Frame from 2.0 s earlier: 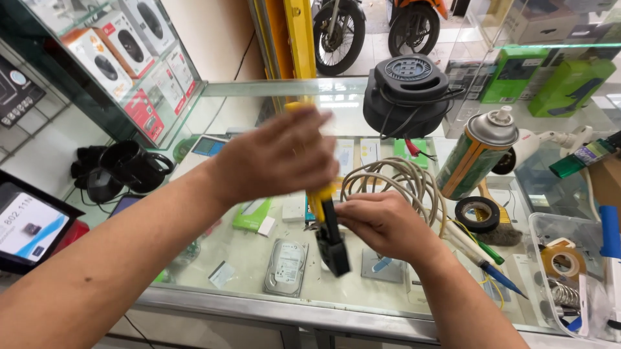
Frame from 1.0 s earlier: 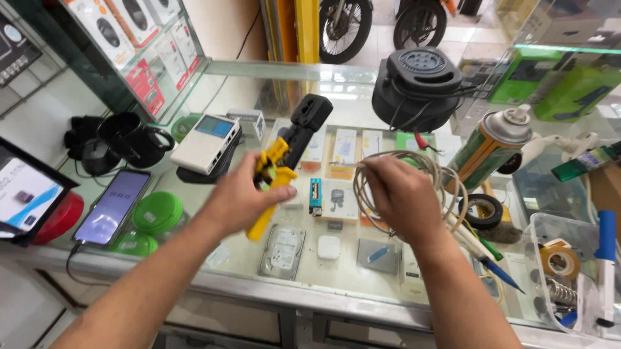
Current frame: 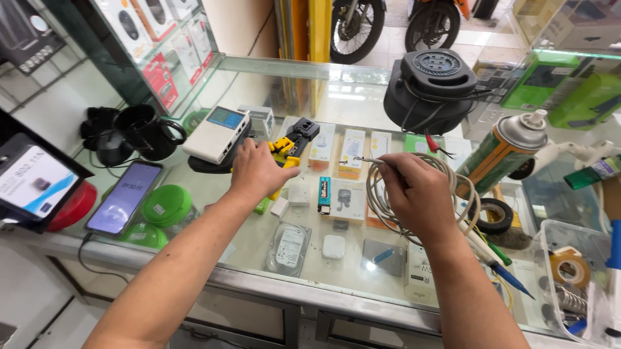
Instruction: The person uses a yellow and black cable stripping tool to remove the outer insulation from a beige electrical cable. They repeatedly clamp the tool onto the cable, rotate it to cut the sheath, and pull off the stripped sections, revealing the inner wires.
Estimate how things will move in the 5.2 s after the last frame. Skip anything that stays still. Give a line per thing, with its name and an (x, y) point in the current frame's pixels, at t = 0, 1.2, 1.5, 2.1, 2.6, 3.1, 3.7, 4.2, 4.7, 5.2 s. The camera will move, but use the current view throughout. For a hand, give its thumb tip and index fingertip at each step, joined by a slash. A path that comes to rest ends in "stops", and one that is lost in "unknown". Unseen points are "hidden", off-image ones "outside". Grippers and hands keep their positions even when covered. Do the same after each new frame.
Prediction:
coiled beige cable: (417, 194) (408, 171) (402, 170) (404, 176) (397, 183) (394, 189) (380, 211) (346, 229) (336, 241) (337, 233)
left hand: (304, 168)/(263, 151) (357, 175)/(353, 179) (346, 158)/(353, 156) (328, 144)/(323, 178) (313, 153)/(318, 154) (341, 163)/(349, 149) (368, 240)/(377, 230) (307, 252)/(308, 244) (319, 280)/(335, 255) (326, 263)/(331, 270)
right hand: (381, 162)/(375, 160) (369, 171)/(356, 171) (367, 169)/(355, 170) (375, 164)/(367, 166) (408, 150)/(402, 151) (405, 151)/(401, 149) (378, 171)/(396, 149) (352, 237)/(357, 227) (356, 280)/(359, 277) (357, 294)/(359, 297)

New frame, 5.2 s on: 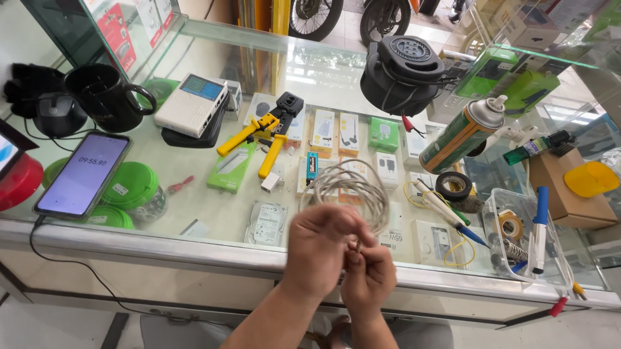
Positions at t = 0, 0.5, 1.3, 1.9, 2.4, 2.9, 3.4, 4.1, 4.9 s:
yellow and black cable stripping tool: (268, 127) (268, 127) (268, 127) (266, 129) (262, 114) (340, 101) (382, 159) (400, 182) (400, 186)
coiled beige cable: (345, 197) (335, 200) (351, 189) (350, 199) (358, 198) (355, 192) (356, 197) (372, 215) (377, 229)
left hand: (354, 218)/(357, 225) (386, 234)/(383, 240) (381, 217)/(387, 216) (293, 148)/(242, 117) (270, 122)/(265, 126) (341, 158)/(348, 109) (343, 173)/(348, 102) (349, 174)/(362, 120) (354, 171)/(367, 126)
right hand: (357, 254)/(357, 256) (374, 246)/(370, 259) (372, 236)/(365, 237) (367, 221)/(358, 219) (372, 220)/(361, 219) (395, 166)/(380, 164) (394, 163)/(376, 164) (400, 170)/(386, 158) (398, 194)/(390, 184)

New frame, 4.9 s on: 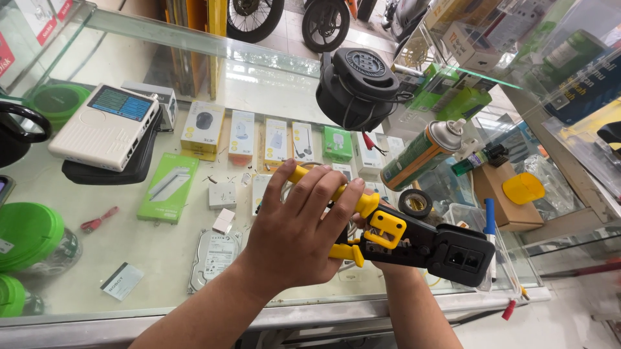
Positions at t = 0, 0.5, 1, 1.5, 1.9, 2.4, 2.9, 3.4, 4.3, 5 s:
yellow and black cable stripping tool: (381, 230) (379, 229) (377, 231) (373, 234) (372, 237) (365, 223) (359, 219) stops
coiled beige cable: (347, 260) (341, 248) (334, 220) (329, 211) (329, 213) (328, 214) (329, 212) (333, 215) (314, 216) (311, 213)
left hand: (341, 232)/(357, 183) (345, 227)/(358, 183) (338, 233)/(351, 192) (337, 229)/(348, 199) (334, 230)/(346, 198) (334, 223)/(335, 185) (324, 214)/(327, 183) (327, 220)/(328, 177) (320, 211)/(326, 181) (332, 209)/(321, 196)
right hand: (366, 222)/(357, 210) (365, 233)/(356, 222) (356, 225)/(346, 208) (354, 229)/(344, 210) (357, 233)/(352, 219) (362, 224)/(355, 216) (364, 223)/(360, 217) (356, 220)/(349, 216) (362, 221)/(355, 215) (358, 225)/(354, 220)

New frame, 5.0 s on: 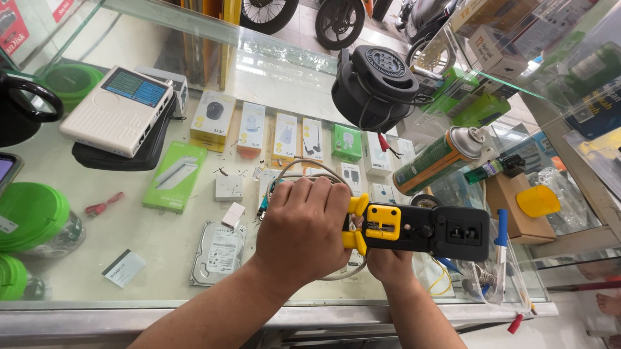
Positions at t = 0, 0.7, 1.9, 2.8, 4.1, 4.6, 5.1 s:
yellow and black cable stripping tool: (376, 223) (373, 222) (348, 181) (345, 187) (372, 198) (386, 185) (345, 197)
coiled beige cable: (318, 213) (317, 209) (342, 221) (332, 224) (347, 235) (358, 247) (385, 227)
left hand: (347, 213)/(336, 198) (338, 217)/(331, 206) (322, 198)/(327, 135) (327, 196)/(318, 162) (385, 138)/(371, 144) (390, 149)/(383, 142) (351, 230)/(337, 238)
right hand: (367, 229)/(363, 224) (366, 226)/(368, 222) (375, 183)/(364, 175) (377, 186)/(352, 166) (381, 206)/(368, 210) (369, 210)/(371, 198) (389, 182)/(383, 186)

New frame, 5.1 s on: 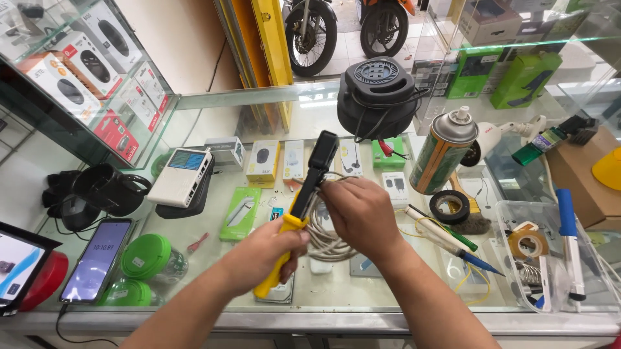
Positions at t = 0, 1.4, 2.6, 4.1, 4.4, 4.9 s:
yellow and black cable stripping tool: (299, 210) (283, 236) (266, 237) (292, 205) (294, 204) (266, 205)
coiled beige cable: (332, 231) (328, 227) (275, 324) (298, 315) (317, 314) (341, 310)
left hand: (306, 237)/(299, 245) (307, 247)/(299, 266) (264, 243)/(261, 211) (294, 248)/(283, 219) (296, 243)/(286, 214) (286, 163)/(297, 188)
right hand: (326, 191)/(326, 196) (307, 203)/(310, 204) (289, 241)/(292, 247) (324, 197)/(329, 205) (326, 200)/(325, 208) (313, 213)/(313, 219)

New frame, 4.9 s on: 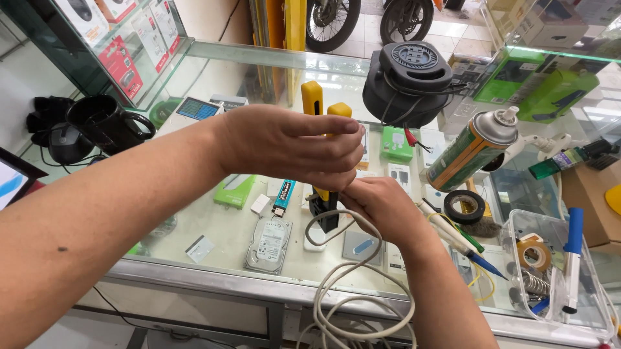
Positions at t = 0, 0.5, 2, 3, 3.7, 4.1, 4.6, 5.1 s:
yellow and black cable stripping tool: (324, 170) (324, 195) (262, 123) (269, 130) (262, 130) stops
coiled beige cable: (359, 291) (360, 304) (358, 272) (355, 273) (358, 266) (342, 250) stops
left hand: (337, 129)/(347, 159) (318, 149)/(349, 160) (283, 144)/(240, 122) (287, 146)/(246, 129) (322, 178)/(335, 153) (327, 174)/(328, 170) (327, 182)/(328, 180) (323, 175)/(327, 188)
right hand: (344, 189)/(341, 195) (335, 219)/(347, 228) (389, 149)/(371, 155) (372, 155)/(355, 161) (358, 166)/(352, 176) (348, 179)/(339, 188) (347, 184)/(336, 194) (341, 185)/(328, 190)

